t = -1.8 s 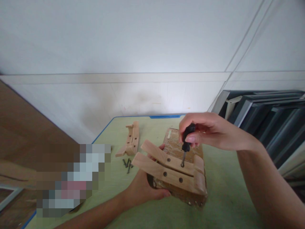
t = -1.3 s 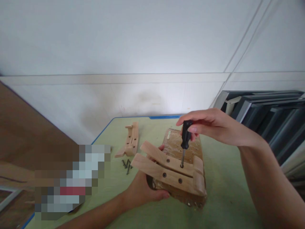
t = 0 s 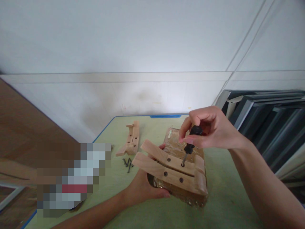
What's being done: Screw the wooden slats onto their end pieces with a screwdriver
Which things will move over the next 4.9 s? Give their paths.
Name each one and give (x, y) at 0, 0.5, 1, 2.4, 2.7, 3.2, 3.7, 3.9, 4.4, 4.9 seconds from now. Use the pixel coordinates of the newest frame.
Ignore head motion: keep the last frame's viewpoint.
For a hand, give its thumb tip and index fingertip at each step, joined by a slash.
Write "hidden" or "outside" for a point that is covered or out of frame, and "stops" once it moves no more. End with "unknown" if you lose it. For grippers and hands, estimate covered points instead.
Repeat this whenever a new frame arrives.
black-handled screwdriver: (191, 145) (187, 139) (184, 139) (187, 140) (187, 141) stops
right hand: (184, 144)/(207, 133) (184, 130)/(182, 128) (186, 123)/(172, 119) (183, 131)/(188, 128) (183, 138)/(188, 129) (177, 137)/(177, 132) (190, 129)/(172, 127) (192, 130)/(174, 129) (192, 127)/(184, 129) (191, 128)/(177, 129)

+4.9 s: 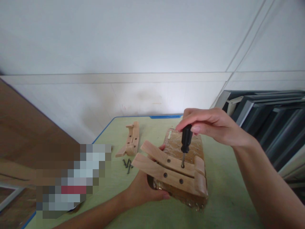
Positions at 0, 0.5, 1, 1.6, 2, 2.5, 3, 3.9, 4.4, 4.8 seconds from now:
right hand: (192, 129)/(177, 130) (187, 129)/(183, 128) (185, 130)/(195, 129) (183, 131)/(202, 129) (181, 133)/(205, 126) (184, 136)/(204, 127) (198, 130)/(182, 133) (197, 136)/(183, 139) (196, 144)/(183, 136) (194, 146)/(188, 136)

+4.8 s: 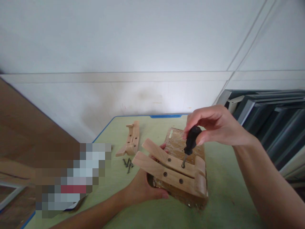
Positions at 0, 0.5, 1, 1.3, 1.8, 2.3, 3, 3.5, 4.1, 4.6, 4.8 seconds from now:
right hand: (195, 145)/(189, 135) (191, 143)/(198, 133) (184, 130)/(197, 126) (182, 129)/(195, 122) (193, 124)/(178, 124) (194, 127)/(181, 126) (193, 136)/(197, 128) (184, 131)/(202, 126) (193, 124)/(180, 127) (193, 128)/(180, 129) (192, 129)/(181, 129)

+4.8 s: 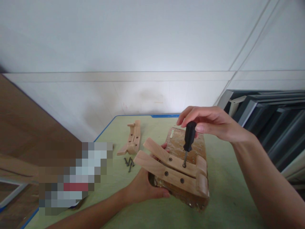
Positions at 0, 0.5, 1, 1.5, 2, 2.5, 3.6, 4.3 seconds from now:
right hand: (195, 129)/(183, 128) (192, 130)/(196, 129) (189, 130)/(203, 128) (189, 136)/(206, 130) (202, 129)/(184, 119) (202, 128)/(187, 133) (197, 129)/(185, 128) (200, 136)/(191, 130)

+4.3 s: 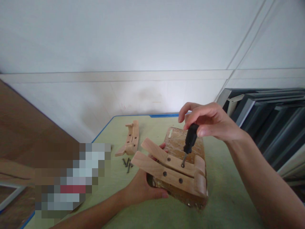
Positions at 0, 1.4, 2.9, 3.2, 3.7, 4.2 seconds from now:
right hand: (197, 136)/(187, 130) (182, 132)/(192, 123) (198, 134)/(184, 136) (199, 138)/(188, 135) (196, 136)/(193, 132) (195, 134)/(194, 128)

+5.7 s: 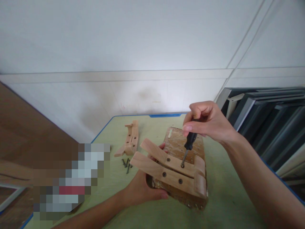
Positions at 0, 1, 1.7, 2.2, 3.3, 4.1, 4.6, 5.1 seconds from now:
right hand: (184, 133)/(206, 122) (198, 133)/(181, 138) (198, 134)/(184, 139) (199, 137)/(183, 138) (192, 138)/(196, 134) stops

